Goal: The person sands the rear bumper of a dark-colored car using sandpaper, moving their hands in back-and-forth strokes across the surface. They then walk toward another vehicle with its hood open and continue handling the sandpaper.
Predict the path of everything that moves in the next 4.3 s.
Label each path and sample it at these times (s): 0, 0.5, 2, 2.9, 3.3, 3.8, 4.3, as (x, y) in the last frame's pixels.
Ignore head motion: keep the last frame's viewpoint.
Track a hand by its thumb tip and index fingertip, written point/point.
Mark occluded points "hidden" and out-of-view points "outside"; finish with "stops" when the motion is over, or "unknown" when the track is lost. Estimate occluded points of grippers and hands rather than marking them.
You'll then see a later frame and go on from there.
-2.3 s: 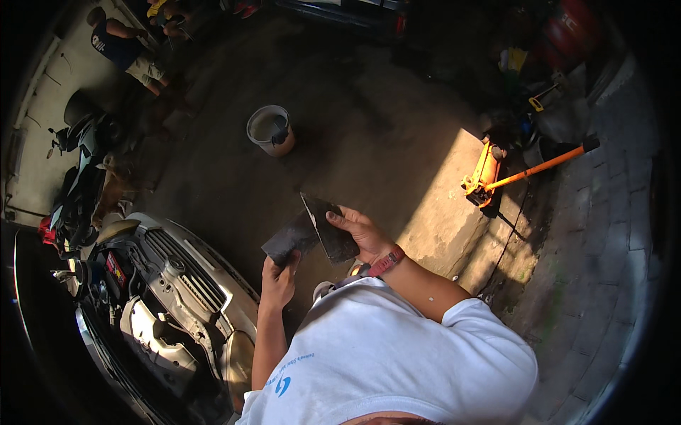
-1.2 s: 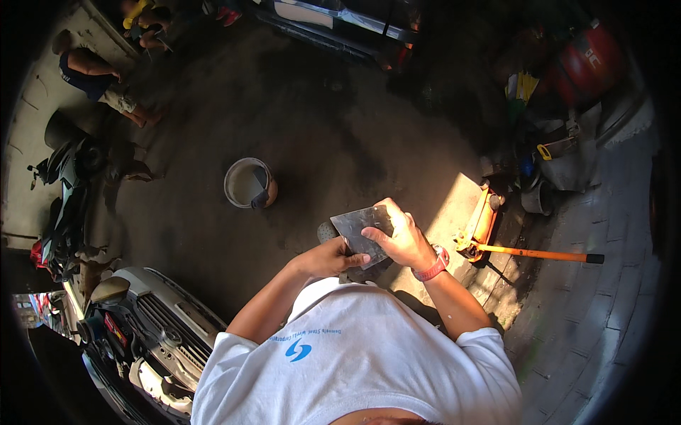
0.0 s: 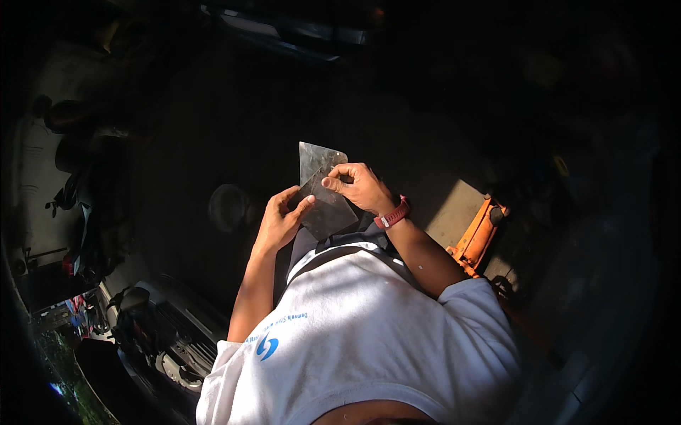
flat grey metal putty scraper: (329, 212) (281, 170) (267, 177) (185, 300) (172, 321) (134, 302) (115, 287)
flat grey metal putty scraper: (319, 166) (321, 170) (308, 140) (196, 276) (168, 303) (126, 294) (110, 287)
left hand: (307, 195)/(305, 198) (266, 165)/(268, 164) (270, 185)/(269, 177) (186, 305)/(188, 297) (167, 325)/(176, 316) (133, 316)/(135, 306) (112, 297)/(117, 291)
right hand: (329, 184)/(330, 184) (321, 169)/(328, 174) (310, 134)/(310, 125) (188, 271)/(196, 276) (159, 297)/(160, 291) (126, 288)/(129, 291) (97, 263)/(102, 271)

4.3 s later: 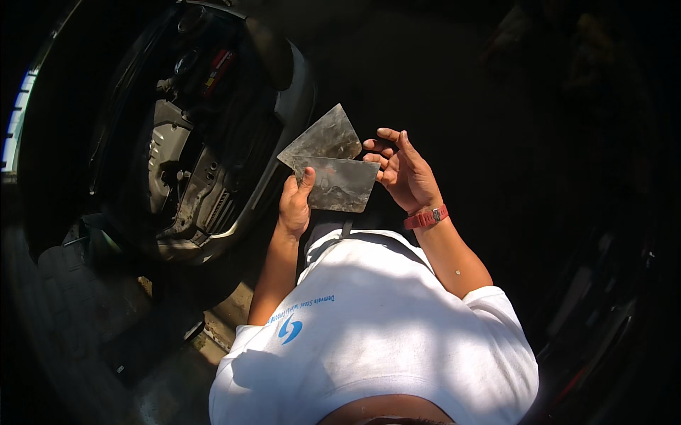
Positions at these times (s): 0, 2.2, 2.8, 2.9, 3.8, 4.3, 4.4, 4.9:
flat grey metal putty scraper: (336, 184) (550, 113) outside outside outside outside outside outside
flat grey metal putty scraper: (325, 139) (572, 101) outside outside outside outside outside outside
left hand: (305, 171)/(318, 164) (557, 157)/(552, 116) (501, 19)/outside (489, 3)/outside outside outside outside outside
right hand: (407, 133)/(378, 135) (582, 88)/(580, 75) outside outside outside outside outside outside

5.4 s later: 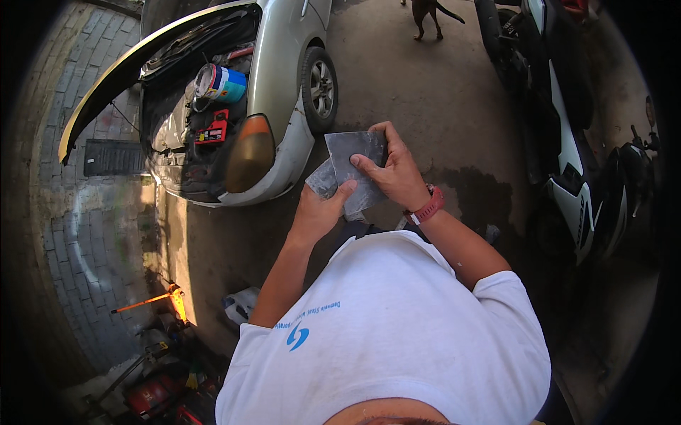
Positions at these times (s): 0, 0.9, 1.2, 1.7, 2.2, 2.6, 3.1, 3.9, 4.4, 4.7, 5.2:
flat grey metal putty scraper: (325, 180) (329, 165) (324, 169) (328, 172) (331, 187) (312, 171) (312, 178) (325, 199) (284, 194) (318, 203) (281, 194)
flat grey metal putty scraper: (359, 167) (351, 211) (370, 170) (379, 142) (361, 156) (359, 173) (345, 181) (374, 134) (299, 184) (349, 153) (341, 166)
left hand: (353, 186)/(347, 166) (326, 183)/(329, 158) (323, 181)/(325, 167) (338, 181)/(336, 173) (341, 190)/(348, 180) (314, 184)/(309, 163) (321, 180)/(334, 175) (311, 194)/(316, 185) (298, 199)/(291, 190) (303, 199)/(303, 196) (260, 188)/(266, 188)
right hand: (353, 156)/(368, 136) (351, 186)/(346, 175) (370, 153)/(363, 161) (378, 131)/(387, 126) (355, 154)/(364, 140) (359, 167)/(349, 167) (349, 154)/(359, 144) (368, 136)/(368, 131) (328, 191)/(305, 179) (348, 150)/(346, 147) (338, 174)/(341, 172)

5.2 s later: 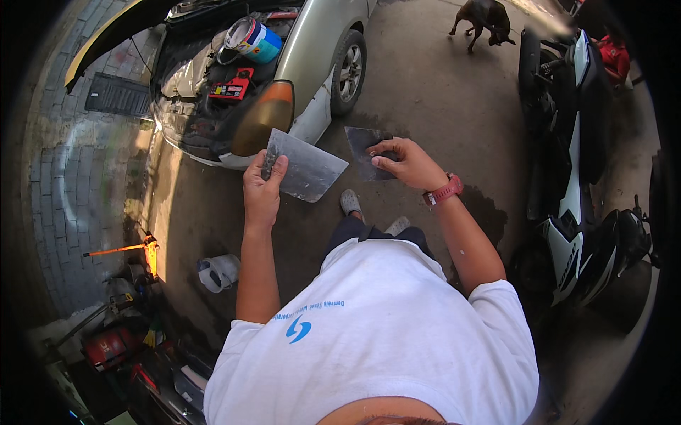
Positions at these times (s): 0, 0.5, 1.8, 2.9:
flat grey metal putty scraper: (304, 167) (329, 176) (376, 151) (374, 150)
flat grey metal putty scraper: (371, 153) (374, 143) (407, 136) (404, 136)
left hand: (283, 155)/(288, 157) (309, 161)/(311, 164) (300, 154)/(301, 151) (317, 161)/(317, 170)
right hand: (368, 160)/(368, 159) (373, 152)/(376, 151) (392, 146)/(404, 164) (389, 149)/(396, 163)

